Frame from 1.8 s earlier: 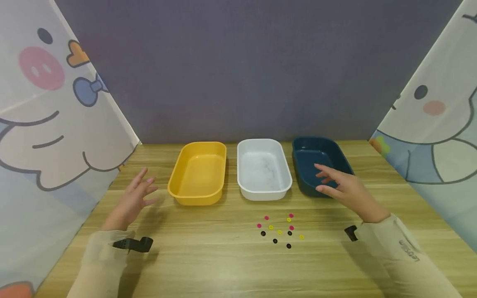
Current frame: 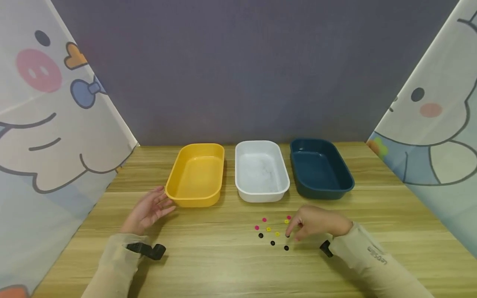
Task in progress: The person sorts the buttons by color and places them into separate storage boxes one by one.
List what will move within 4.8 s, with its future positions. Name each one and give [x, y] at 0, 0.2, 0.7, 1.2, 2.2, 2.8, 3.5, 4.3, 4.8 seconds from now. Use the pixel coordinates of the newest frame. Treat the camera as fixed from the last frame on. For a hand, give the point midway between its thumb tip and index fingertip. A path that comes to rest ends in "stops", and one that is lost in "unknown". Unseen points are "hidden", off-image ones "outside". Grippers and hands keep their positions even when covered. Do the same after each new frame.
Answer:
small black button: [286, 248] [286, 248] [286, 248] [286, 248] [286, 248] [285, 248] [284, 246] [274, 224] [269, 200]
right hand: [294, 244] [293, 246] [295, 248] [290, 252] [288, 252] [289, 254] [289, 252] [280, 229] [272, 203]

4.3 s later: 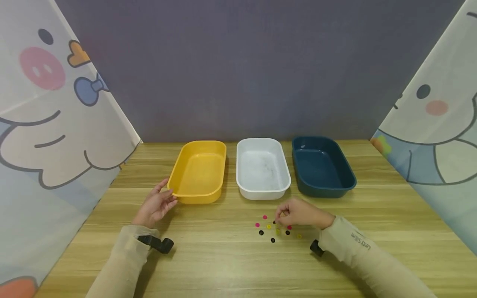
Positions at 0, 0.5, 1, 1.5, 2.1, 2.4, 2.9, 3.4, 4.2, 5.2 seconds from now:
small black button: [274, 222] [270, 198] [253, 187] [235, 175] [215, 161] [210, 156] [205, 148] [201, 148] [204, 174] [204, 174]
right hand: [280, 227] [272, 201] [255, 191] [234, 178] [213, 164] [208, 157] [205, 148] [201, 149] [210, 150] [245, 199]

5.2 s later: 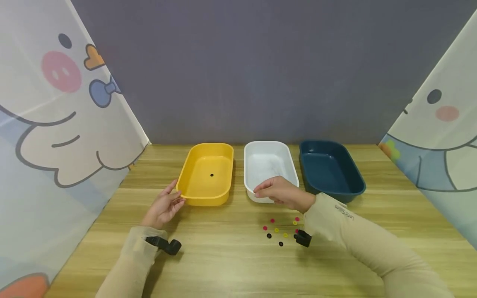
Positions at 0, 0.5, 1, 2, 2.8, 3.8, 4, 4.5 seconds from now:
small black button: [281, 243] [281, 243] [281, 243] [279, 242] [279, 240] [261, 201] [255, 192] [237, 179]
right hand: [254, 199] [277, 217] [280, 242] [280, 249] [285, 246] [264, 205] [257, 195] [239, 184]

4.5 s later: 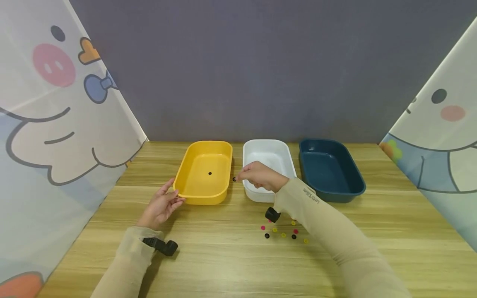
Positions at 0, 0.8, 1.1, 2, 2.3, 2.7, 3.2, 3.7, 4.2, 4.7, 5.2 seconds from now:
small black button: [235, 179] [219, 171] [214, 167] [207, 153] [214, 152] [212, 156] [213, 160] [216, 176] stops
right hand: [236, 183] [222, 176] [215, 171] [211, 154] [214, 154] [213, 158] [216, 160] [217, 162] [229, 179] [236, 195] [248, 211]

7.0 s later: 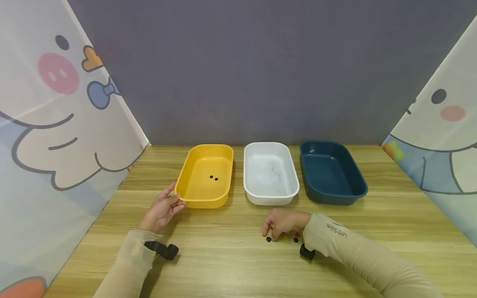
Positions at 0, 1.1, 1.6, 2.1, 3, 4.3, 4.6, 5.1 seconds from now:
small black button: [268, 239] [268, 239] [268, 238] [268, 238] [268, 227] [237, 186] [229, 179] [219, 167]
right hand: [271, 244] [269, 246] [268, 245] [269, 246] [269, 237] [237, 189] [230, 182] [219, 169]

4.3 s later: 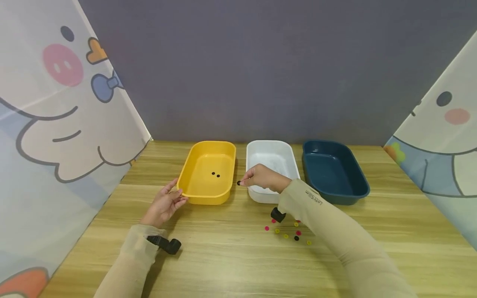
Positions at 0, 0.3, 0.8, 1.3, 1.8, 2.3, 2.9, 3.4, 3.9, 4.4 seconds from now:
small black button: [239, 183] [232, 176] [222, 163] [214, 152] [215, 144] [215, 151] [216, 173] stops
right hand: [240, 187] [232, 179] [222, 166] [215, 154] [216, 143] [215, 152] [209, 154] [212, 170] [244, 194] [280, 207]

